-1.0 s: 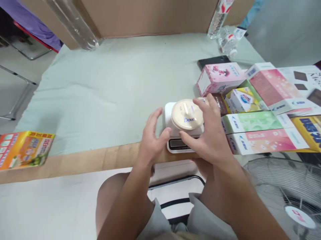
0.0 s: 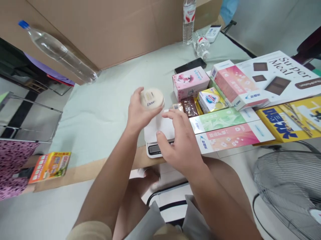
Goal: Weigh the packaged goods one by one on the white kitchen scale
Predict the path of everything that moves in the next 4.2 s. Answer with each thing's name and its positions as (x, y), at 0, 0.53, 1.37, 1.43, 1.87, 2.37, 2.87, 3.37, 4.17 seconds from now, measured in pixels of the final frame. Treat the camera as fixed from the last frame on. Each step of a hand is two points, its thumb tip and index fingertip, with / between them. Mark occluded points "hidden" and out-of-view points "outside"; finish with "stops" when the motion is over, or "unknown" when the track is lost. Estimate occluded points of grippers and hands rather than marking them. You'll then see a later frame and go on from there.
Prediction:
round cream Dove jar: (152, 100) (167, 92) (169, 96) stops
orange box: (51, 167) (51, 167) (51, 167) (55, 170) (60, 166) (118, 131) (154, 126) (154, 125) (187, 68)
left hand: (162, 110)/(144, 88) (171, 99)/(157, 82) (38, 189)/(35, 190) (39, 189)/(38, 187) unknown
right hand: (161, 132)/(160, 117) (165, 127)/(165, 114) (63, 181)/(61, 170) (55, 178)/(54, 167) (50, 176)/(52, 165) (109, 158)/(118, 130) (159, 142)/(160, 126) (155, 139)/(155, 128) (206, 134)/(209, 120)

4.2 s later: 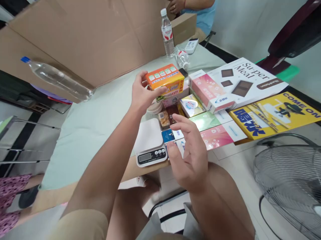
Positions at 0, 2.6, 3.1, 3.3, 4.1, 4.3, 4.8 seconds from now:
orange box: (166, 81) (173, 79) stops
white Super Meal box: (245, 81) hidden (142, 130) (142, 130) (73, 172) (64, 179) (43, 193)
right hand: (170, 142)/(168, 130) (137, 202)/(131, 179) (146, 154)/(151, 143) (143, 155)/(148, 139) (70, 177)/(70, 161) (61, 185)/(63, 167) (53, 200)/(53, 182)

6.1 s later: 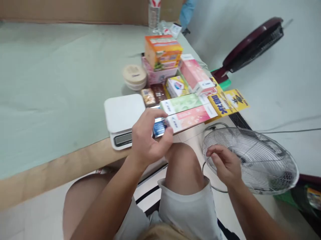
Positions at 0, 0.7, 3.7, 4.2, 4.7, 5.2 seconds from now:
yellow COME ON water box: (227, 102) (236, 100) (94, 112) outside outside outside
left hand: (170, 128)/(170, 120) (225, 115)/(228, 97) (97, 155)/(78, 123) unknown
right hand: (210, 152)/(207, 153) (223, 118)/(230, 108) (117, 138)/(118, 117) outside outside outside

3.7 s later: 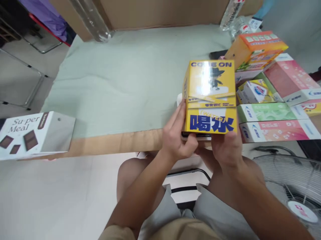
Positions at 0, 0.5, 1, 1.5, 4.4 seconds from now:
yellow COME ON water box: (211, 97) (96, 86) (53, 102) (44, 102) (44, 102)
yellow cartoon puff snack box: (310, 107) hidden hidden hidden (272, 84)
left hand: (192, 134)/(191, 103) (20, 115)/(36, 105) (30, 126)/(28, 127) outside/(4, 144) (247, 85)/(227, 68)
right hand: (227, 124)/(211, 105) (107, 81)/(110, 83) (45, 89)/(59, 91) (34, 81)/(54, 91) (250, 170)/(286, 132)

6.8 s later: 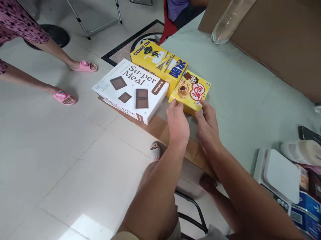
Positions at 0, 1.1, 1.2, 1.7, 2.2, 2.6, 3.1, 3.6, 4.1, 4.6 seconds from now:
pink toothpaste box: outside outside outside outside outside (297, 172) (291, 173) (243, 149) (187, 120) (185, 113)
left hand: (179, 105)/(180, 99) outside outside outside (316, 173)/(294, 159) (307, 153)/(288, 140) (317, 150)/(302, 145) (240, 116)/(251, 128) (162, 103)/(155, 127) (197, 122)/(177, 130)
right hand: (196, 112)/(199, 102) outside outside outside outside (293, 201)/(319, 198) (293, 202)/(312, 197) (255, 186)/(263, 181) (204, 140)/(199, 133) (229, 157)/(234, 147)

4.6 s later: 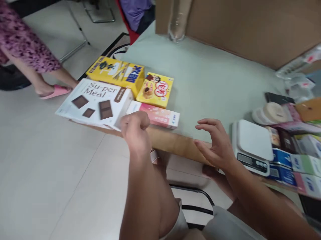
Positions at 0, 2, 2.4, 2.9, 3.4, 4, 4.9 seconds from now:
green toothpaste box: (307, 165) (289, 135) (283, 134) (275, 133) (253, 107) (179, 93) (219, 98)
right hand: (195, 139)/(195, 130) outside/(314, 146) (320, 157)/(316, 145) (281, 149)/(286, 139) (261, 105)/(270, 96) (181, 85)/(183, 76) outside

